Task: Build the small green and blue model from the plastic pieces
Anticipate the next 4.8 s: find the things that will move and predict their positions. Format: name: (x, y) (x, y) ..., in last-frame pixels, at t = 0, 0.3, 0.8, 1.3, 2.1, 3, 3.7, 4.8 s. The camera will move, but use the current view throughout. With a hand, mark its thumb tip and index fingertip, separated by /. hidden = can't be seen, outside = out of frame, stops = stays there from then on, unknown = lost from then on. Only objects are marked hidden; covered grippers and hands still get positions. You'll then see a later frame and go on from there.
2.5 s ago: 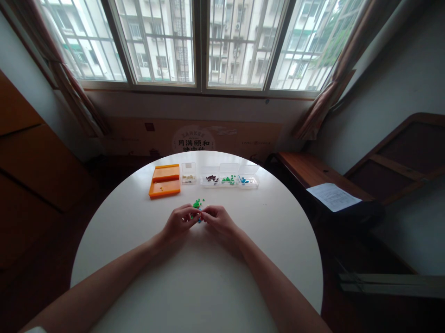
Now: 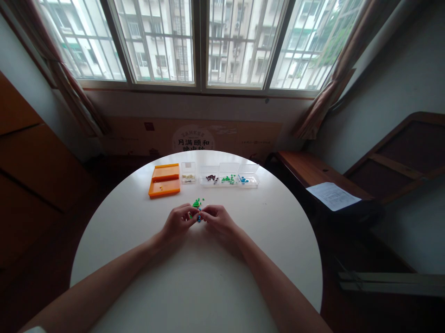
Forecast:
left hand: (199, 214)/(200, 215) (199, 214)/(200, 215) (199, 214)/(200, 216) (200, 215)/(200, 216) (199, 214)/(199, 216) (191, 202)/(189, 201) (187, 178)/(184, 178) (188, 208)/(190, 206)
right hand: (200, 214)/(199, 217) (201, 213)/(199, 216) (201, 214)/(199, 216) (200, 214)/(199, 216) (201, 213)/(199, 216) (201, 212)/(199, 216) (198, 213)/(197, 217) (208, 209)/(203, 207)

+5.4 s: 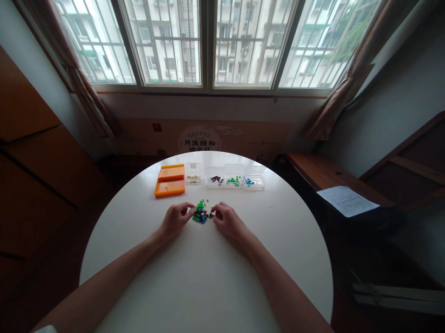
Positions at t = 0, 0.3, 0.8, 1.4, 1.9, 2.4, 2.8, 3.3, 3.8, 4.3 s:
left hand: (194, 209)/(194, 209) (194, 209)/(194, 210) (194, 209)/(194, 210) (194, 210)/(195, 210) (194, 210)/(195, 210) (197, 214)/(200, 211) (200, 220)/(204, 216) stops
right hand: (216, 217)/(211, 214) (215, 217)/(210, 216) (217, 214)/(211, 212) (215, 216)/(210, 216) (214, 217)/(210, 217) (211, 215)/(209, 215) (204, 216)/(204, 217) stops

